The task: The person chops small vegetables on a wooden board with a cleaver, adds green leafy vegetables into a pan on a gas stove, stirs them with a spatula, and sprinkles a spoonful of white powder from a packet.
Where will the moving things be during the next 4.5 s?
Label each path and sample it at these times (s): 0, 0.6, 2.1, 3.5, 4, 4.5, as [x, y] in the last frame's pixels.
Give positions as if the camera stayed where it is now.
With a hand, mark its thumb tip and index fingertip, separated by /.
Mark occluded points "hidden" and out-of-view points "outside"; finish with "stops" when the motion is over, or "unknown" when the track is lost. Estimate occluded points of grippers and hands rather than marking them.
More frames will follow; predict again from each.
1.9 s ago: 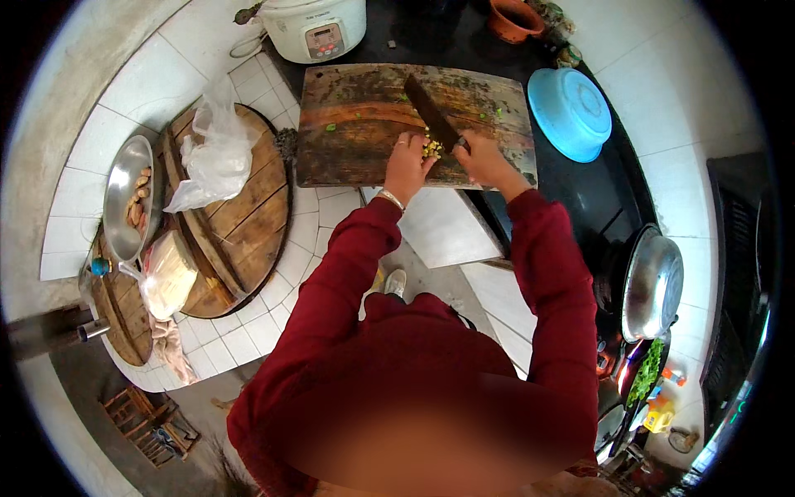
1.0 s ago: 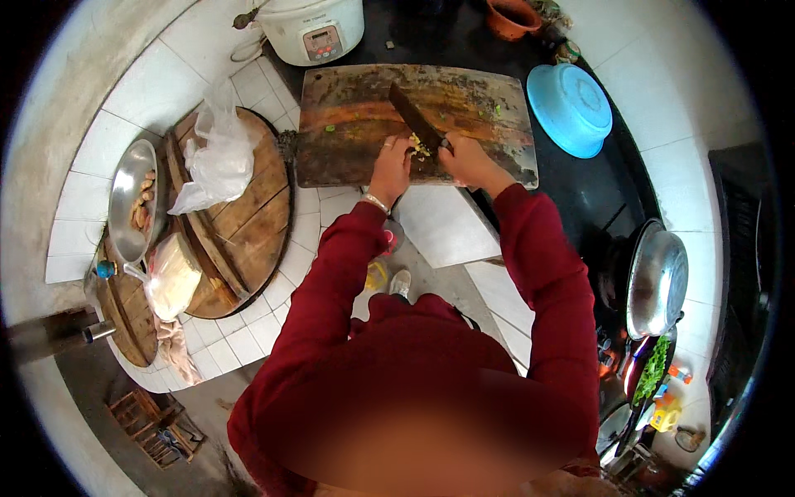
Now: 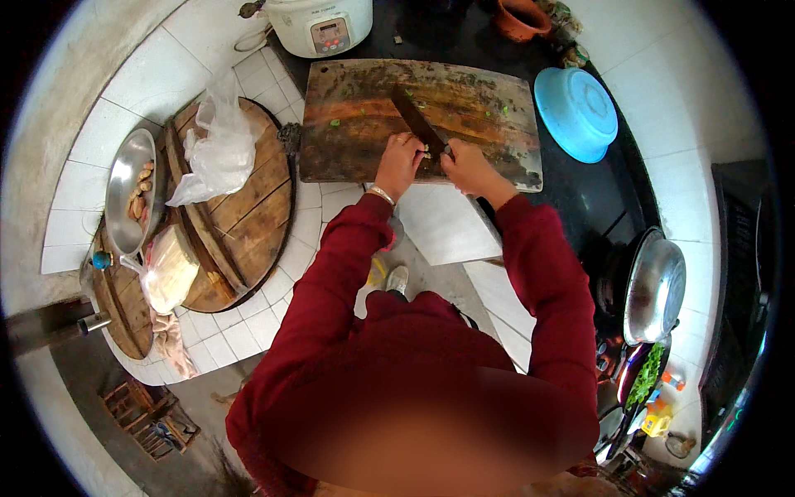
cleaver with dark handle: [420, 122] [431, 115] [438, 118] [443, 129] [427, 145] [409, 156]
chopped yellow vegetable bits: [425, 152] [431, 142] [431, 142] [412, 137] [439, 134] [438, 137]
left hand: [420, 156]/[419, 150] [416, 152]/[415, 140] [424, 153]/[423, 139] [417, 157]/[431, 126] [397, 136]/[405, 113] [421, 147]/[438, 147]
right hand: [445, 155]/[453, 157] [454, 146]/[459, 147] [460, 150]/[465, 153] [456, 158]/[455, 164] [471, 180]/[475, 171] [461, 178]/[466, 166]

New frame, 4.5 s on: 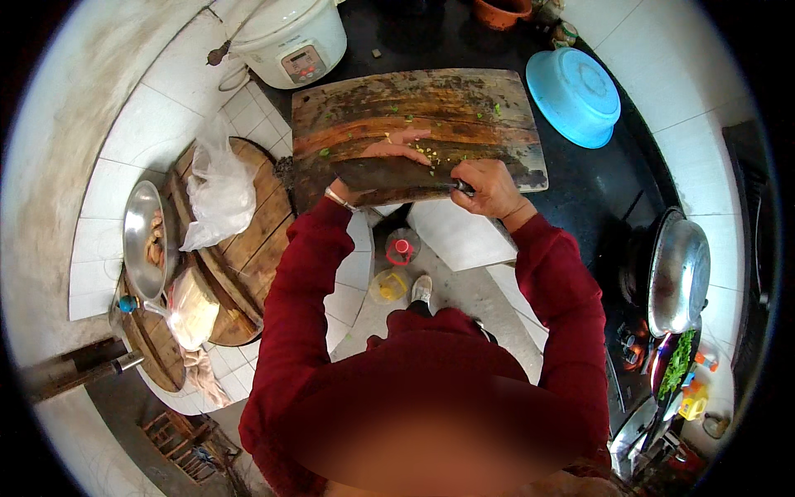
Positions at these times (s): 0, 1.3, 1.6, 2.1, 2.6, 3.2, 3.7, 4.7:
cleaver with dark handle: [400, 176] [424, 184] [431, 188] [586, 295] [669, 401] [632, 426] [613, 451] [632, 426]
chopped yellow vegetable bits: [425, 154] hidden hidden [615, 270] [685, 381] stops
left hand: [410, 166]/[427, 164] [416, 145]/[408, 124] [432, 159]/[421, 137] [628, 290]/[646, 259] [677, 372]/[679, 398] [691, 358]/[696, 361] [700, 364]/[711, 367] [625, 409]/[629, 402]
right hand: [458, 190]/[460, 178] [427, 207]/[426, 214] [431, 217]/[428, 224] [585, 329]/[574, 342] [661, 420]/[655, 422] [618, 463]/[612, 463] [606, 469]/[603, 468] [620, 440]/[623, 440]

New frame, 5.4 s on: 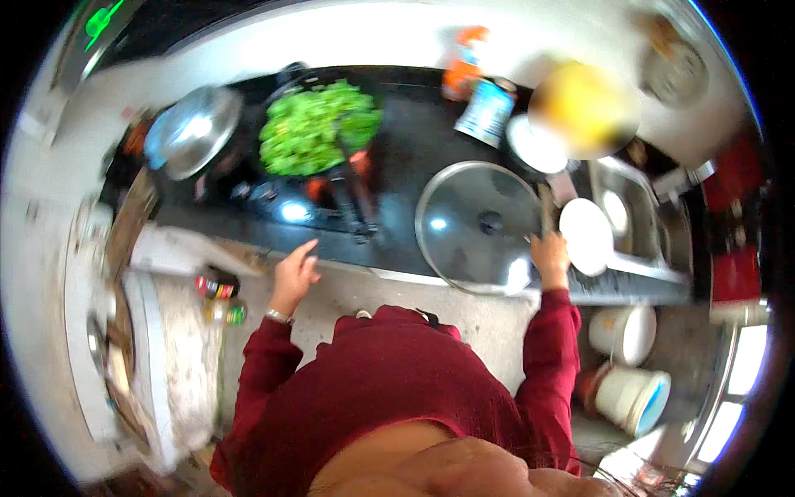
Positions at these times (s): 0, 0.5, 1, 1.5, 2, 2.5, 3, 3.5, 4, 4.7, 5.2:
cleaver with dark handle: [547, 217] [507, 229] [354, 272] hidden hidden hidden hidden hidden hidden hidden hidden
metal spatula with black handle: [353, 178] [349, 166] [259, 119] [283, 151] [293, 98] [306, 166] [309, 154] [381, 69] [351, 92] [305, 171] [306, 115]
green leafy vegetables: [317, 127] [317, 127] [279, 142] [298, 127] [305, 129] [299, 130] [307, 121] [332, 124] [318, 128] [294, 136] [301, 128]
left hand: [313, 260]/[315, 243] [358, 211]/[374, 197] [330, 214]/[334, 208] [327, 218]/[332, 210] [324, 217]/[328, 211] [323, 218]/[329, 213] stops
right hand: [535, 238]/[546, 234] [377, 196]/[359, 185] [275, 119]/[270, 117] [292, 165]/[282, 157] [304, 110]/[288, 107] [340, 200]/[320, 191] [321, 170]/[308, 163] [381, 59]/[386, 58] [362, 99]/[352, 95] [329, 195]/[312, 185] [322, 124]/[308, 119]

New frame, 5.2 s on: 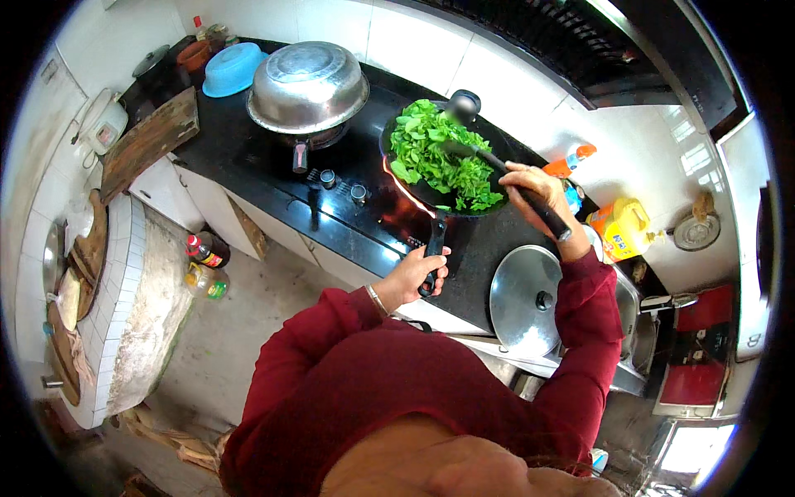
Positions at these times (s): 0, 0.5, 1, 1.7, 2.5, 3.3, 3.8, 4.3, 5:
metal spatula with black handle: [504, 171] [484, 225] [489, 222] [494, 219] [535, 154] [523, 131] [494, 121] [521, 202] [490, 180]
green leafy vegetables: [440, 155] [441, 156] [441, 156] [444, 156] [447, 162] [441, 167] [447, 175] [440, 172] [440, 157]
right hand: [514, 188]/[509, 178] [499, 261]/[489, 246] [502, 246]/[492, 233] [504, 245]/[496, 232] [535, 146]/[533, 148] [541, 137]/[537, 131] [512, 132]/[507, 128] [542, 235]/[537, 223] [499, 205]/[494, 197]

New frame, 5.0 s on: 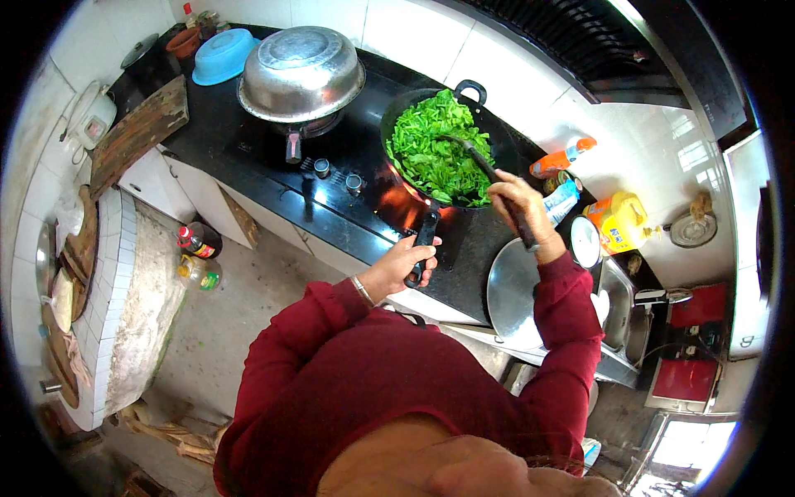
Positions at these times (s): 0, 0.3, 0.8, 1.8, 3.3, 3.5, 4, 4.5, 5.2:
metal spatula with black handle: [489, 173] [480, 153] [481, 181] [486, 200] [495, 150] [483, 150] [491, 168] [527, 187] [502, 169]
green leafy vegetables: [439, 148] [442, 150] [440, 150] [446, 156] [452, 151] [452, 149] [455, 144] [459, 147] [449, 142]
left hand: [434, 249]/[439, 243] [436, 249]/[441, 244] [445, 254]/[447, 249] [463, 258]/[462, 252] [451, 256]/[453, 250] stops
right hand: [498, 198]/[493, 190] [491, 187]/[487, 183] [484, 206]/[480, 197] [496, 228]/[490, 221] [488, 144]/[477, 145] [484, 147]/[477, 148] [495, 166]/[487, 164] [535, 186]/[525, 184] [503, 174]/[497, 170]

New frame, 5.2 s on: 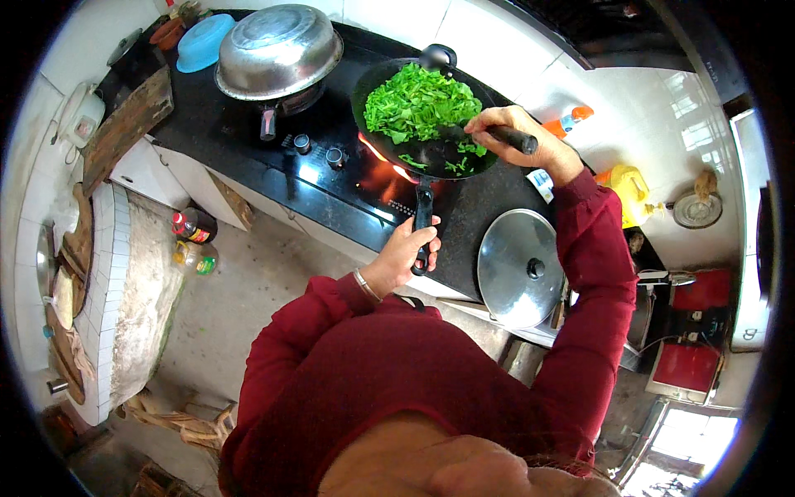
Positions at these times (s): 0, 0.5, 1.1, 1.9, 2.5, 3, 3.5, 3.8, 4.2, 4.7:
metal spatula with black handle: [481, 133] [497, 134] [471, 119] [505, 120] [524, 105] [486, 84] [503, 151] [467, 143] [470, 150] [475, 111]
green leafy vegetables: [421, 107] [421, 106] [420, 107] [418, 106] [418, 119] [417, 130] [423, 138] [425, 125] stops
right hand: [482, 138]/[477, 134] [488, 142]/[479, 139] [474, 127]/[473, 120] [512, 123]/[506, 122] [535, 100]/[529, 100] [501, 87]/[491, 83] [526, 170]/[516, 161] [476, 159]/[471, 151] [480, 171]/[473, 162] [478, 134]/[475, 128]

